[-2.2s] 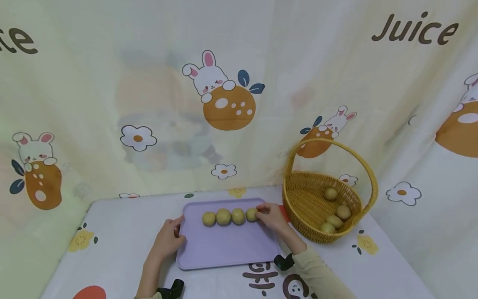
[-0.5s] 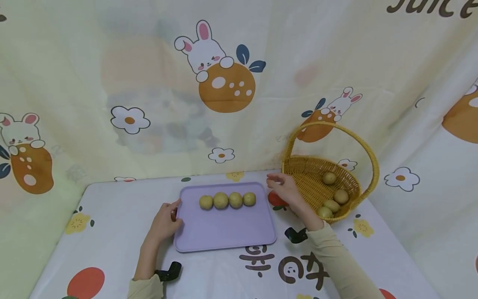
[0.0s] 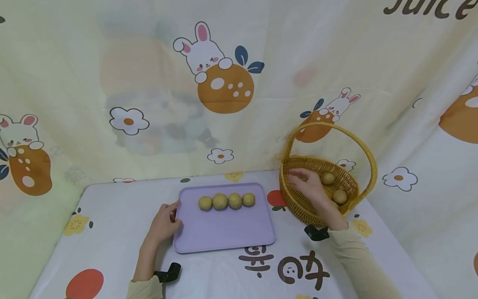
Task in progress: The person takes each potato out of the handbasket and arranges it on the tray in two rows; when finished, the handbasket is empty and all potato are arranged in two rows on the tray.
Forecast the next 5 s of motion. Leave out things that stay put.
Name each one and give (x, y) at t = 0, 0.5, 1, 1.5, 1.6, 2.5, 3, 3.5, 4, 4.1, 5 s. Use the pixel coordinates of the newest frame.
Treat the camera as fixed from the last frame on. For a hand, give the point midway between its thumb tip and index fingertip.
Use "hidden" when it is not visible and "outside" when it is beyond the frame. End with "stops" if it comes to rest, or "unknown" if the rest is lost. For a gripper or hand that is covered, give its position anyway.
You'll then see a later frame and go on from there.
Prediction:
yellow-brown potato: (324, 214) (324, 214) hidden hidden hidden (298, 189) (288, 183) (276, 186) (268, 189) (265, 191) (241, 200)
right hand: (296, 174) (317, 189) (312, 198) (310, 203) (310, 203) (306, 183) (297, 177) (285, 180) (276, 184) (274, 186) (251, 194)

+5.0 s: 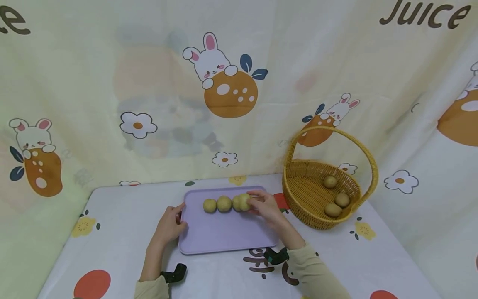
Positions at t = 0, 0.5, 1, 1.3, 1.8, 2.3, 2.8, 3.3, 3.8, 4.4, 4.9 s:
yellow-brown potato: (245, 202) (229, 209) (216, 222) (212, 225) stops
right hand: (255, 196) (240, 202) (227, 214) (223, 218) (221, 219) (223, 216) (227, 216) (243, 198) (282, 174) (323, 178) (330, 193)

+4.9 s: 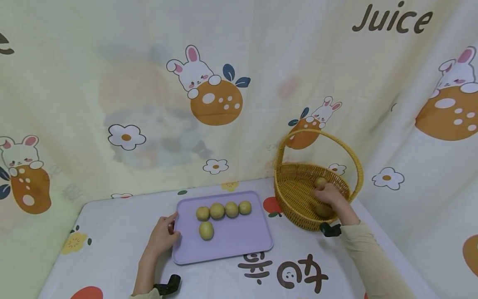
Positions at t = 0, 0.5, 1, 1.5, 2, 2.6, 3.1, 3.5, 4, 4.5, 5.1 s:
yellow-brown potato: (323, 210) (317, 206) (313, 204) (309, 202) (301, 197) (297, 193) (289, 192) (277, 195) (260, 202) (246, 207) (234, 214)
right hand: (320, 194) (319, 199) (317, 200) (313, 198) (306, 192) (303, 188) (297, 188) (283, 189) (267, 197) (254, 201) (242, 208)

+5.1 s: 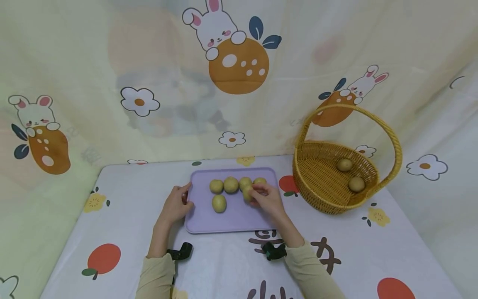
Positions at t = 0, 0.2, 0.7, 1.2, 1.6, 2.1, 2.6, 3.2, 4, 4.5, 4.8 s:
yellow-brown potato: (249, 194) (245, 196) (238, 200) (234, 201) stops
right hand: (258, 188) (254, 190) (247, 194) (243, 196) (244, 196) (249, 193) (263, 185) (312, 165) (341, 167) (350, 167) (351, 167)

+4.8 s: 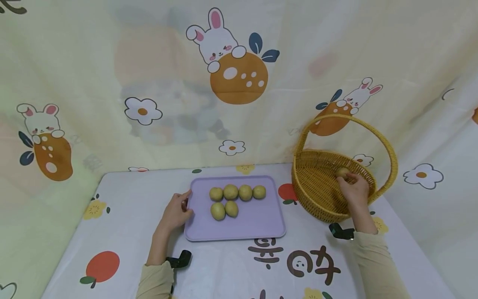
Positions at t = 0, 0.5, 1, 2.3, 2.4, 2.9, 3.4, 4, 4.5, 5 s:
yellow-brown potato: hidden hidden hidden (318, 191) (317, 189) (312, 183) (304, 180) (298, 180) (288, 180) (279, 181)

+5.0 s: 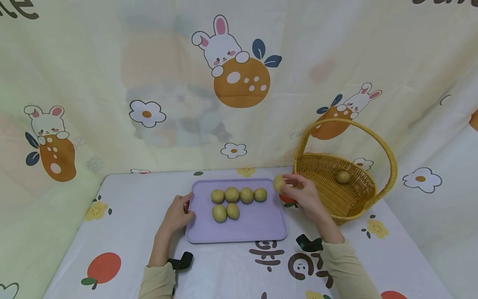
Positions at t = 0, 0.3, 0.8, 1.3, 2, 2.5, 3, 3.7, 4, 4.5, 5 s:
yellow-brown potato: (280, 184) (277, 185) (270, 188) (262, 197) (254, 206) (251, 211) (246, 212) stops
right hand: (288, 181) (286, 182) (279, 185) (272, 192) (263, 202) (260, 206) (259, 206) (268, 198) (274, 194) (282, 188) (303, 177)

